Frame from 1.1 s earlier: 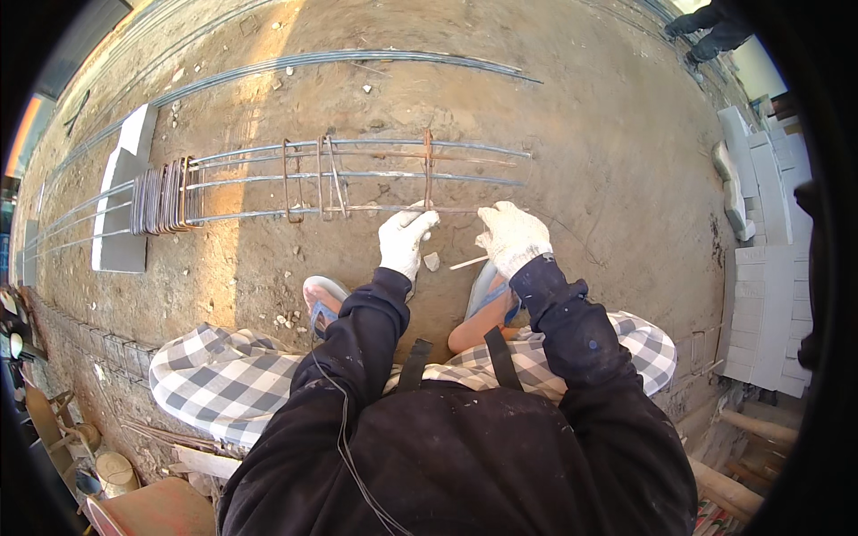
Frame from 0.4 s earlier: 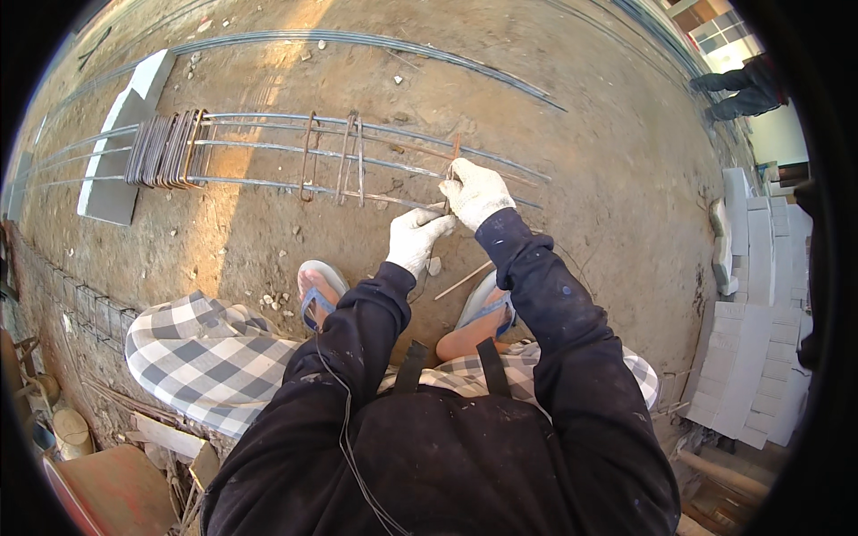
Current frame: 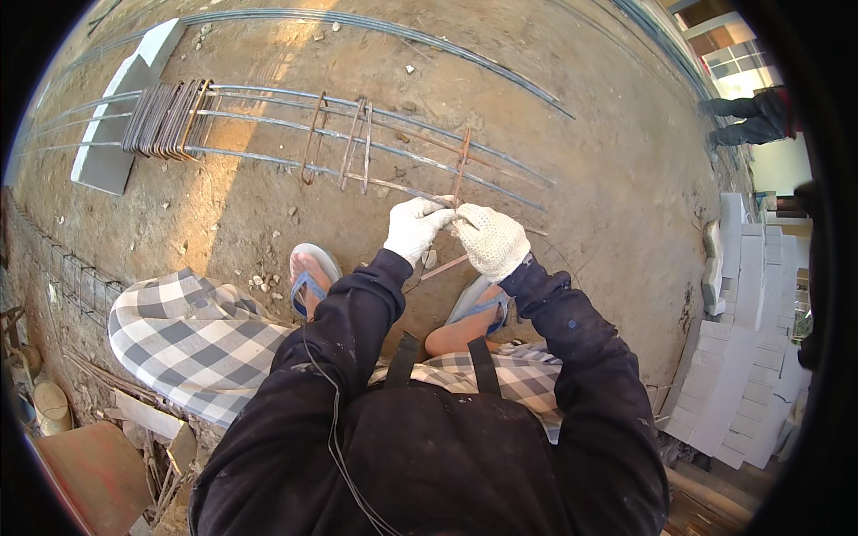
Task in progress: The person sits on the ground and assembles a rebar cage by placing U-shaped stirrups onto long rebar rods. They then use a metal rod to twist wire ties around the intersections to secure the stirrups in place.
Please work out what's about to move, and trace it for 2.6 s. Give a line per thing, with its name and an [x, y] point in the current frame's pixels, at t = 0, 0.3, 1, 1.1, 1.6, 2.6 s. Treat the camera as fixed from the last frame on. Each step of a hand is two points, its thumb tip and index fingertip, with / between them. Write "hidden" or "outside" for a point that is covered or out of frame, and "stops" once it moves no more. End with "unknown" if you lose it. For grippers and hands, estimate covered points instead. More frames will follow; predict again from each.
left hand: [452, 214]/[448, 211] [448, 215]/[445, 213] [446, 211]/[446, 211] [446, 209]/[446, 212] [436, 205]/[436, 210] [448, 208]/[446, 214]
right hand: [462, 237]/[459, 225] [458, 244]/[452, 230] [459, 243]/[453, 230] [459, 240]/[453, 228] [443, 230]/[460, 208] [470, 212]/[455, 206]

